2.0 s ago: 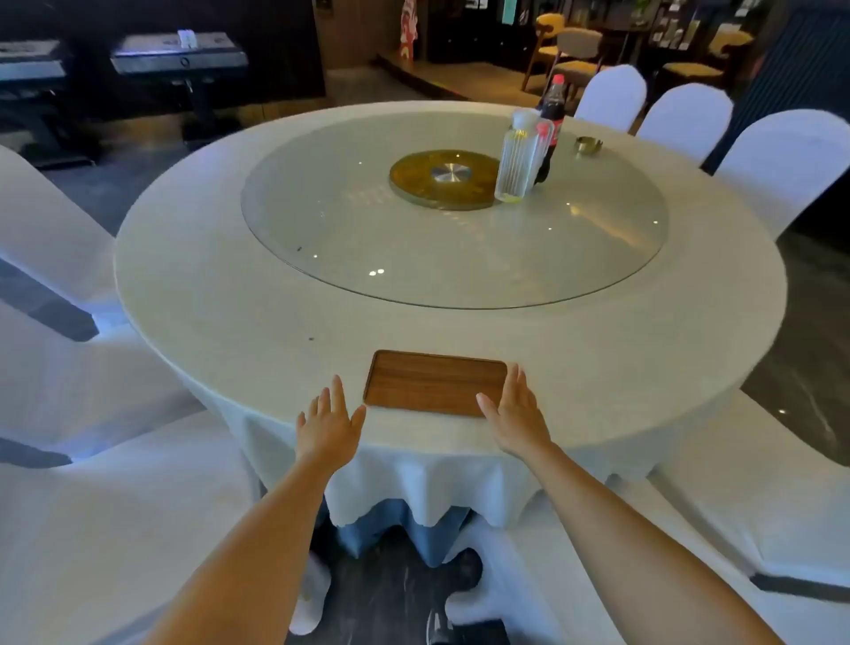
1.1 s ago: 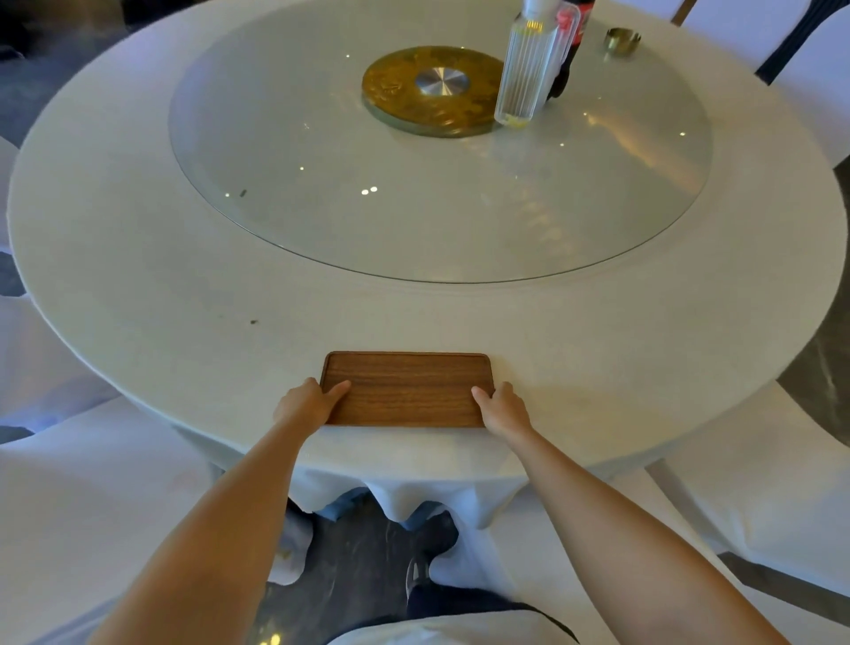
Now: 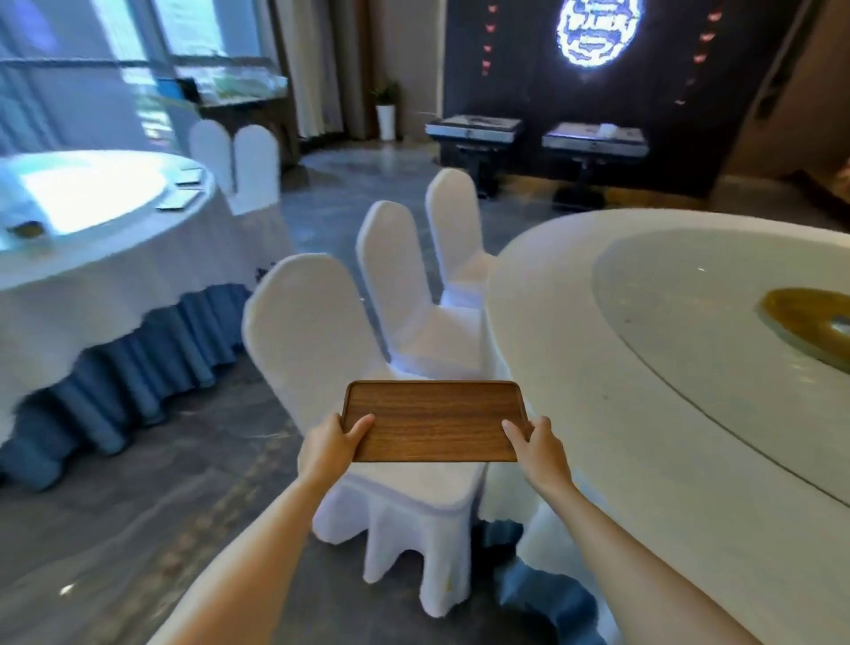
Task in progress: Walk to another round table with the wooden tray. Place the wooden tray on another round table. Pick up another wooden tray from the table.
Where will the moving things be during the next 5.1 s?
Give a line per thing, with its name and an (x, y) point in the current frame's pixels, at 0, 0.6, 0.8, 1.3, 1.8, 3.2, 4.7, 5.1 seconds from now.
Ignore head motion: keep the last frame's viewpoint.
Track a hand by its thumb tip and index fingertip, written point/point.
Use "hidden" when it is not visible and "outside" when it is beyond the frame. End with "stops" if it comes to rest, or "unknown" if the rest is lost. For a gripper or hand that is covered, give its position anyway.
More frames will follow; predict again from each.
brown wooden tray: (434, 420) (159, 417) (128, 381) (117, 280) (140, 224) (197, 170) (191, 199) (191, 198)
left hand: (368, 412)/(348, 437) (72, 440)/(47, 478) (44, 403)/(23, 438) (57, 287)/(41, 306) (98, 225)/(87, 239) (174, 175)/(170, 187) (175, 210)/(179, 220) (174, 209)/(180, 219)
right hand: (505, 419)/(522, 429) (234, 387)/(261, 390) (197, 355)/(226, 355) (174, 266)/(196, 273) (181, 219)/(202, 226) (217, 163)/(225, 168) (200, 191)/(204, 195) (201, 191)/(206, 195)

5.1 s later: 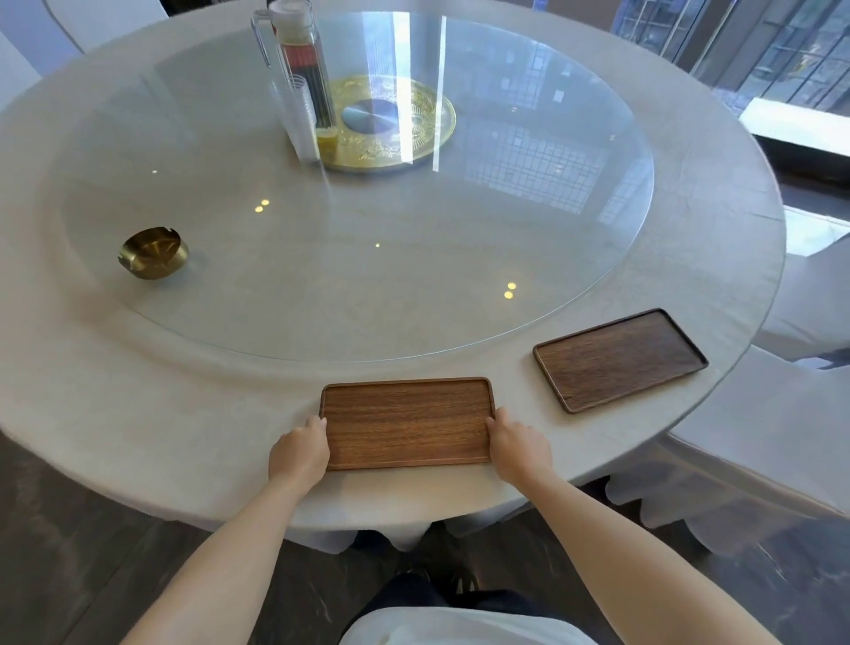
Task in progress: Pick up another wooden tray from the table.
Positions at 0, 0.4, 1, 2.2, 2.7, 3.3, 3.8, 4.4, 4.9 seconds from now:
dark wooden tray: (620, 359) (620, 359) (617, 361) (490, 348) (406, 403) (408, 423) (406, 423) (412, 427) (571, 435)
left hand: (318, 416)/(313, 435) (349, 360)/(337, 377) (552, 362)/(521, 376) (401, 341)/(390, 360) (317, 394)/(307, 414) (319, 414)/(313, 432) (338, 413)/(309, 424) (358, 419)/(332, 445) (517, 403)/(475, 416)
right hand: (489, 417)/(497, 427) (534, 363)/(542, 366) (686, 327)/(689, 335) (579, 338)/(584, 362) (495, 392)/(500, 414) (492, 416)/(498, 434) (481, 408)/(502, 406) (480, 417)/(492, 439) (657, 459)/(657, 476)

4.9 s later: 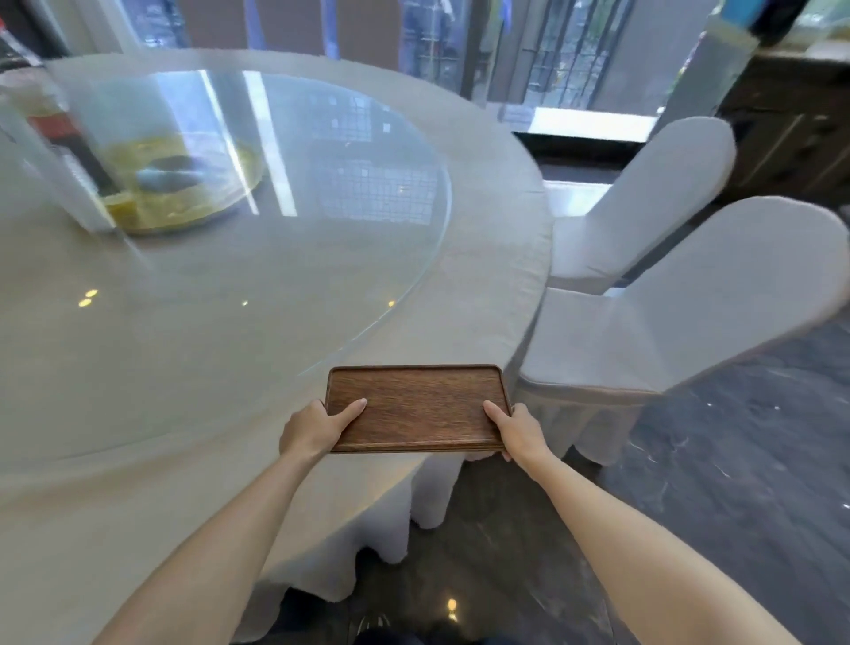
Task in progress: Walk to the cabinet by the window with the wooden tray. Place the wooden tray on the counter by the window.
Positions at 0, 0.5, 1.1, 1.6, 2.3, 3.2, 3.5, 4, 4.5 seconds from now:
dark wooden tray: (417, 407) (739, 407) outside outside outside outside outside outside outside
left hand: (362, 398)/(333, 426) (689, 374)/(638, 387) outside outside outside outside outside outside outside
right hand: (486, 399)/(496, 413) (833, 432)/(829, 453) outside outside outside outside outside outside outside

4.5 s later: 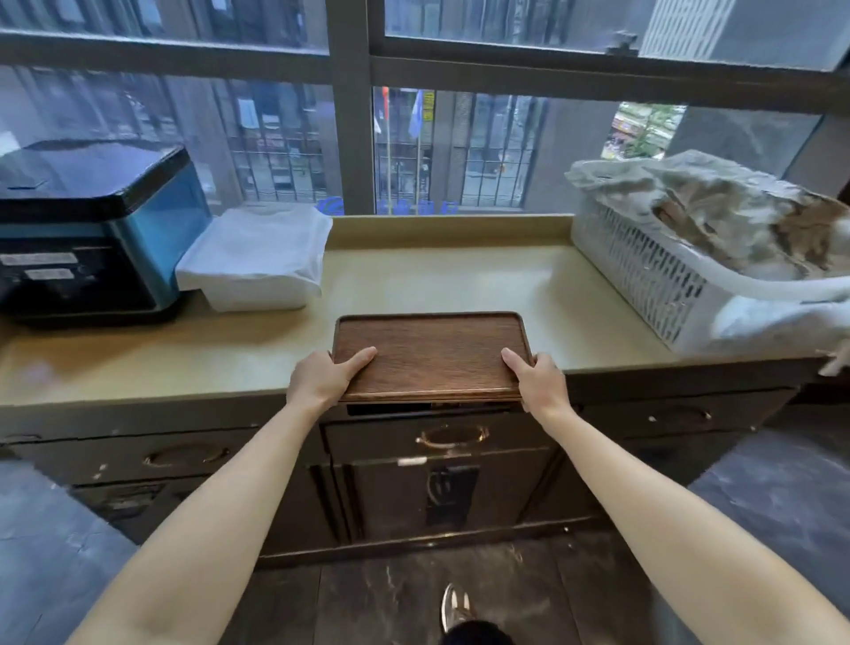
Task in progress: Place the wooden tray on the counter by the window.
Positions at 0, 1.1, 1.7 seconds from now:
dark wooden tray: (430, 355) (430, 248) (430, 252)
left hand: (372, 347)/(341, 373) (397, 244)/(380, 265) (398, 246)/(379, 265)
right hand: (504, 346)/(516, 365) (471, 240)/(480, 253) (469, 245)/(477, 260)

